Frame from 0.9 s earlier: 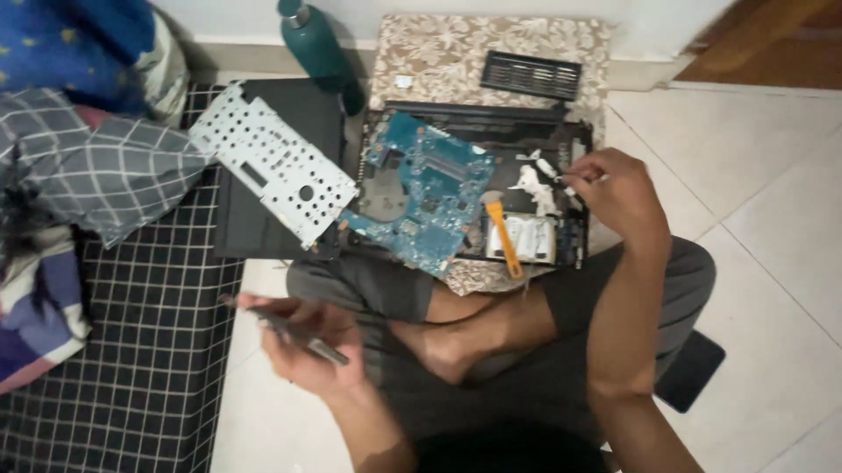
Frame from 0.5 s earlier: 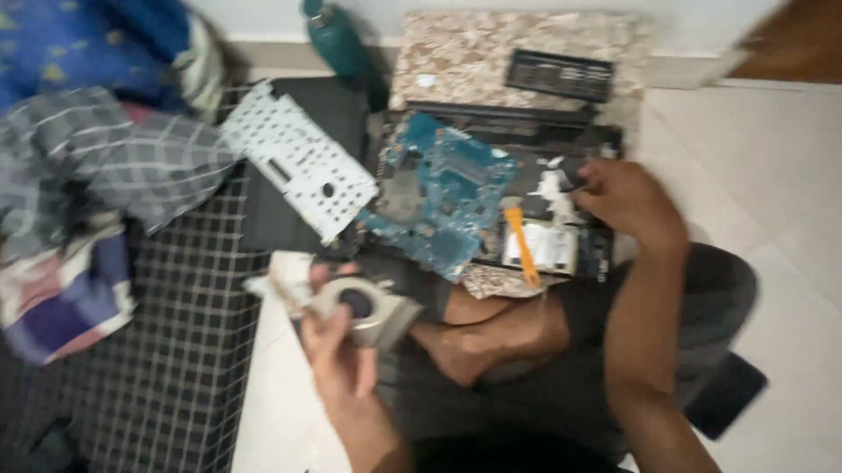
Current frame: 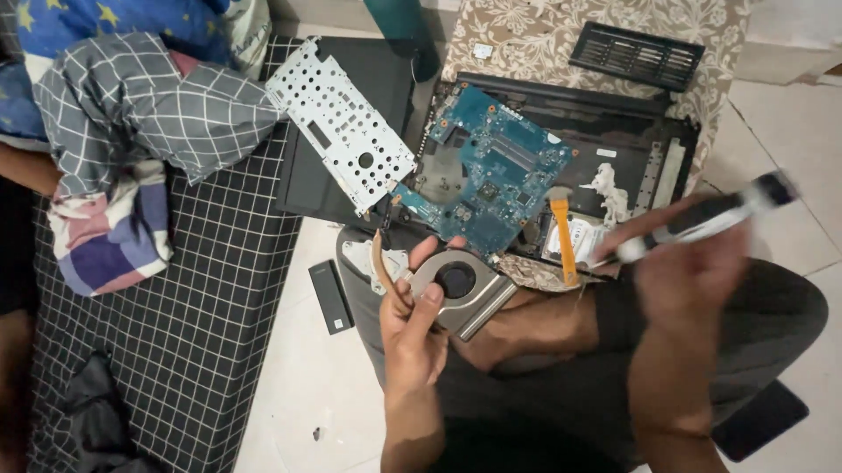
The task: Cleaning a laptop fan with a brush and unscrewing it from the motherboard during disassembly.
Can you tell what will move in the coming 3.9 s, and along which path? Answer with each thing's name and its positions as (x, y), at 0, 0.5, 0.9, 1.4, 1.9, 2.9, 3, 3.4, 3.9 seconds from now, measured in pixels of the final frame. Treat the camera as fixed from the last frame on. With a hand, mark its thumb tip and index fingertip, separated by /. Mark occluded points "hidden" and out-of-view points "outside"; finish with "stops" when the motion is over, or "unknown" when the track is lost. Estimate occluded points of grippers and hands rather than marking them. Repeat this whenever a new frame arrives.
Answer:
laptop cooling fan with copper heat pipe: (454, 285) (470, 292) (477, 292) (485, 298) (481, 297) (491, 285) (492, 286) (505, 293) (504, 296)
black and white screwdriver: (697, 221) (579, 279) (587, 269) (598, 287) (585, 309) (568, 255) (576, 253) (581, 266) (566, 262)
left hand: (437, 288)/(420, 239) (455, 318)/(449, 246) (467, 307)/(465, 249) (470, 307)/(474, 253) (473, 308)/(459, 255) (483, 269)/(495, 250) (484, 272)/(495, 249) (496, 271)/(510, 250) (493, 279)/(501, 249)
right hand: (655, 242)/(683, 213) (544, 281)/(576, 261) (551, 272)/(578, 258) (556, 288)/(581, 270) (542, 301)/(576, 288) (510, 264)/(562, 236) (526, 266)/(625, 225) (559, 290)/(647, 241) (568, 280)/(603, 254)

